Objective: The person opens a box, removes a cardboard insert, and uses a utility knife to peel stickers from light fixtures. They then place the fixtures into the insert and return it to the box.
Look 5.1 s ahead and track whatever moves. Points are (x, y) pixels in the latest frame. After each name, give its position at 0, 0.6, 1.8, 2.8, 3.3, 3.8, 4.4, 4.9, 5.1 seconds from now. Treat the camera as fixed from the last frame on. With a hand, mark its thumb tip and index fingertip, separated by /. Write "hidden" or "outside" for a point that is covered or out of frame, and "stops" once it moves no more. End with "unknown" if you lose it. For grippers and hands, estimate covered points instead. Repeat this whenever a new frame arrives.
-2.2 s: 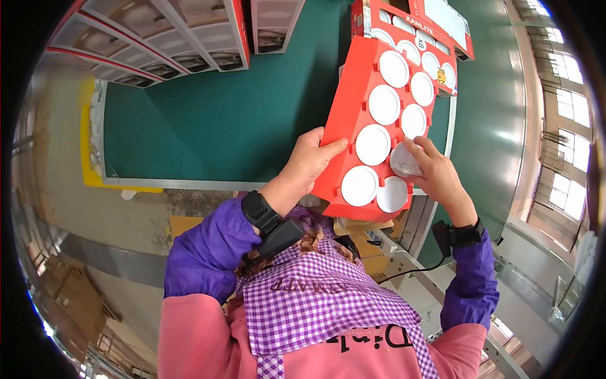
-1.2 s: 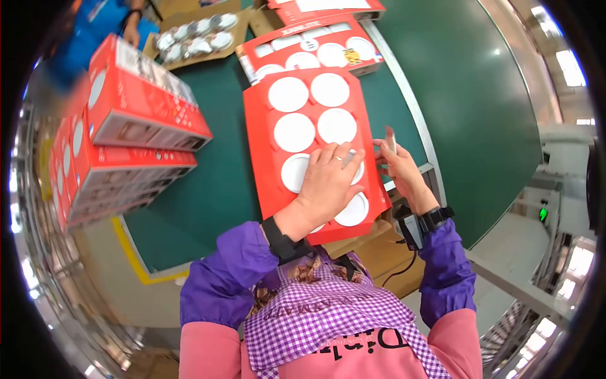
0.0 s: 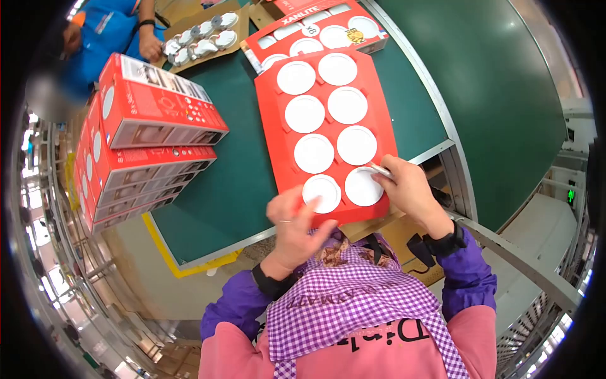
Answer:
round white light fixture: (364, 187) (390, 191) (350, 290) (352, 288) (354, 293) (353, 272) (371, 230) (377, 220) (376, 222)
metal utility knife: (381, 171) (434, 185) (384, 266) (371, 253) (352, 258) (378, 228) (381, 240) (383, 232) (383, 234)
left hand: (328, 223)/(316, 195) (368, 238)/(344, 176) (349, 290)/(349, 277) (352, 300)/(347, 272) (341, 302)/(349, 280) (337, 287)/(350, 261) (360, 234)/(358, 206) (367, 211)/(362, 202) (367, 216)/(361, 204)
right hand: (375, 176)/(388, 173) (412, 184)/(413, 182) (365, 285)/(357, 272) (356, 272)/(354, 270) (347, 270)/(333, 269) (359, 243)/(361, 238) (376, 247)/(380, 208) (378, 237)/(390, 198) (377, 243)/(384, 200)

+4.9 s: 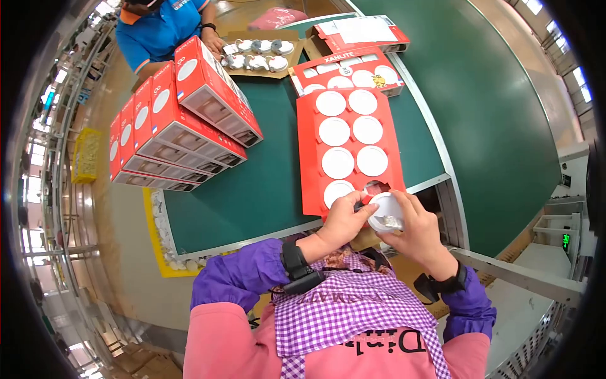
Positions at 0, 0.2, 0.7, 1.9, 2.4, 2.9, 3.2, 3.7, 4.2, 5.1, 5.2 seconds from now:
red cardboard insert with white lights: (349, 149) (349, 149) (349, 149) (347, 154) (349, 152) (354, 147) (366, 149) (372, 152) (372, 153) (352, 159) (354, 160)
round white light fixture: (385, 213) (384, 218) (382, 191) (371, 191) (370, 192) (378, 195) (383, 195) (404, 190) (408, 187) (504, 119) (504, 119)
metal utility knife: (390, 223) (389, 229) (386, 200) (380, 198) (397, 178) (420, 184) (411, 208) (406, 210) (409, 208) (425, 194) (432, 190)
left hand: (377, 207)/(373, 202) (376, 213)/(371, 205) (310, 185)/(294, 169) (316, 191)/(317, 187) (316, 194)/(305, 183) (384, 211)/(392, 181) (380, 212)/(389, 183) (380, 210)/(387, 181) (373, 217)/(380, 188) (327, 201)/(325, 199) (326, 199)/(323, 196)
right hand: (385, 230)/(397, 191) (383, 239)/(392, 197) (401, 199)/(389, 172) (393, 199)/(366, 176) (393, 186)/(382, 168) (411, 183)/(404, 187) (401, 209)/(397, 218) (393, 208)/(393, 213) (397, 207)/(393, 205) (417, 193)/(420, 204) (424, 187)/(425, 199)

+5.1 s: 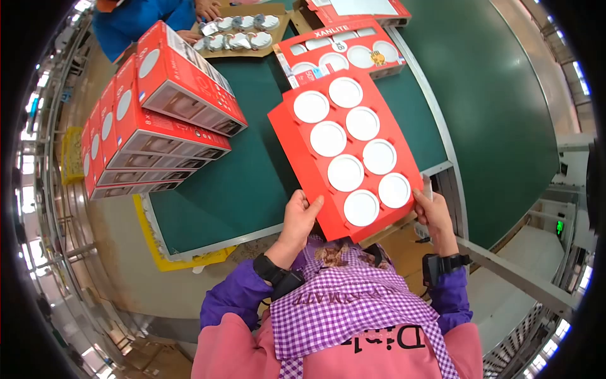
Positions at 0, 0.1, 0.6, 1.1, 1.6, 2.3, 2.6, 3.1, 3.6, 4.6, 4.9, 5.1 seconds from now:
red cardboard insert with white lights: (348, 152) (351, 151) (368, 164) (445, 163) (489, 132) (493, 108) (488, 106) (492, 97) stops
metal utility knife: (427, 188) (434, 183) (427, 183) (482, 200) (507, 179) (502, 190) (489, 183) (460, 169) (418, 151) (420, 195) (380, 169) (363, 152)
red Xanlite box: (341, 54) (341, 54) (341, 54) (341, 54) (341, 54) (341, 54) (341, 54) (339, 60) (338, 165) (344, 161) (311, 161) (281, 130)
left hand: (321, 197)/(318, 193) (319, 194)/(316, 190) (329, 181)/(342, 174) (410, 169)/(401, 161) (463, 113)/(467, 117) (440, 115)/(438, 105) (358, 84)/(345, 56) (346, 89)/(337, 48) (336, 204)/(336, 160) (329, 198)/(301, 138) (335, 246)/(316, 147) (278, 197)/(264, 115)
right hand: (418, 187)/(421, 199) (425, 179)/(426, 192) (420, 180)/(410, 175) (476, 193)/(467, 188) (502, 172)/(498, 165) (502, 181)/(499, 179) (483, 154)/(478, 153) (474, 138)/(468, 141) (408, 151)/(401, 147) (402, 203)/(386, 159) (367, 182)/(347, 160) (366, 152)/(348, 143)

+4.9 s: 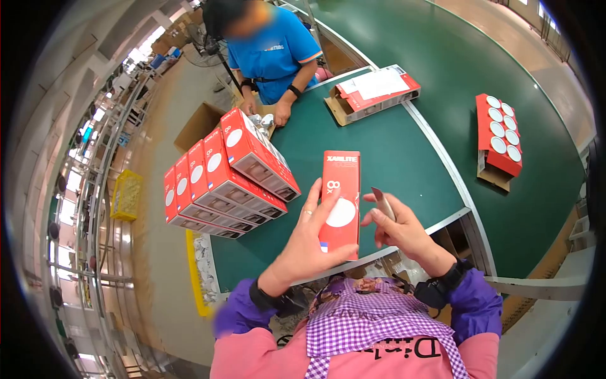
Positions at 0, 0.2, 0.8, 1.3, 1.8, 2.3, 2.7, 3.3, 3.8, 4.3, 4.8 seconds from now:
metal utility knife: (383, 205) (371, 194) (335, 186) (344, 192) (355, 190) (362, 192) (361, 191) (357, 185) (356, 179) (373, 176) (352, 173)
red Xanlite box: (341, 204) (323, 187) (314, 187) (320, 185) (328, 181) (334, 180) (334, 180) (337, 179) (333, 183) stops
left hand: (355, 253)/(340, 190) (320, 222)/(312, 175) (300, 210)/(292, 168) (313, 207)/(297, 166) (328, 209)/(307, 166) (336, 210)/(317, 167) (333, 211)/(317, 166) (328, 211)/(324, 164) (322, 208)/(316, 160) (315, 203)/(311, 159) (316, 200)/(310, 157)
right hand: (373, 211)/(364, 203) (371, 193)/(363, 191) (329, 178)/(327, 187) (337, 183)/(332, 190) (347, 179)/(342, 183) (353, 182)/(349, 190) (349, 183)/(349, 197) (353, 191)/(367, 200) (340, 178)/(341, 178) (351, 195)/(355, 191) (333, 177)/(340, 182)

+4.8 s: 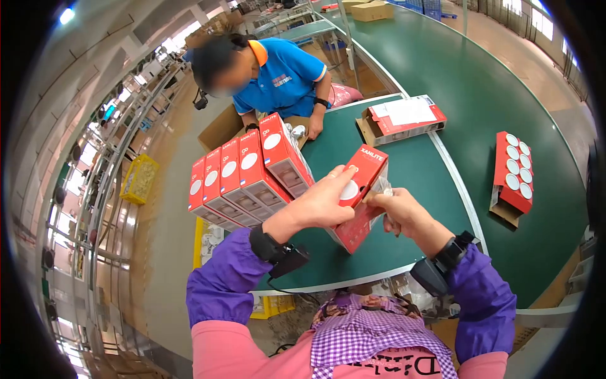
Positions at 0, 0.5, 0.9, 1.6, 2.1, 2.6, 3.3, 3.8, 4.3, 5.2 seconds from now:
metal utility knife: (384, 190) (395, 221) (398, 239) (413, 264) (424, 252) (420, 251) (414, 243) (409, 262) (418, 258) (432, 252)
red Xanlite box: (358, 199) (374, 211) (373, 233) (379, 242) (380, 243) (386, 233) (382, 229) (383, 238) (382, 249) (386, 242)
left hand: (349, 211)/(347, 170) (366, 218)/(372, 177) (362, 217)/(376, 189) (352, 243)/(367, 211) (356, 235)/(363, 226) (372, 254)/(330, 187) (369, 251)/(327, 190) (361, 252)/(332, 194) (345, 249)/(323, 199) (334, 219)/(342, 207)
right hand: (368, 191)/(371, 197) (376, 224)/(372, 228) (378, 240)/(370, 243) (394, 273)/(391, 274) (412, 258)/(403, 236) (414, 243)/(412, 227) (407, 230)/(418, 227) (413, 245)/(418, 240) (414, 262)/(407, 249) (422, 267)/(427, 253)

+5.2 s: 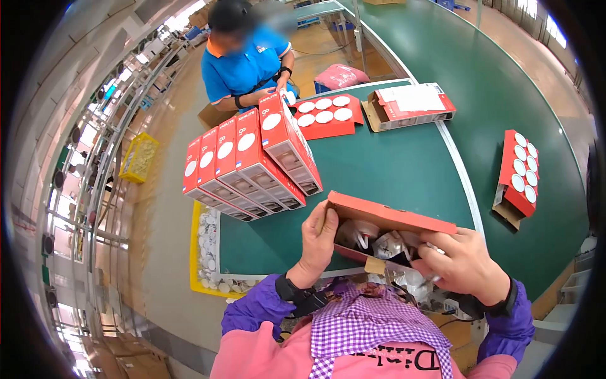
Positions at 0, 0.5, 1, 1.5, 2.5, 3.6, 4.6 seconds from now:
metal utility knife: (434, 254) (433, 236) (439, 214) (498, 204) (463, 234) (426, 217) (352, 223)
red Xanlite box: (386, 239) (396, 226) (394, 223) (390, 194) (365, 230) (327, 236) (326, 232)
red cardboard insert with white lights: (381, 242) (394, 226) (399, 214) (451, 189) (433, 227) (420, 226) (420, 226)
white paper sheet: hidden hidden hidden hidden (416, 226) (396, 230) (321, 239)
left hand: (332, 210)/(341, 197) (359, 195)/(357, 172) (336, 214)/(355, 216) (334, 203)/(360, 200) (314, 224)/(321, 230) (276, 234)/(285, 236) (254, 242)/(280, 239)
right hand: (421, 268)/(428, 255) (445, 230)/(448, 229) (440, 221)/(450, 216) (470, 212)/(480, 217) (452, 239)/(456, 239) (417, 224)/(427, 223) (345, 232)/(348, 225)

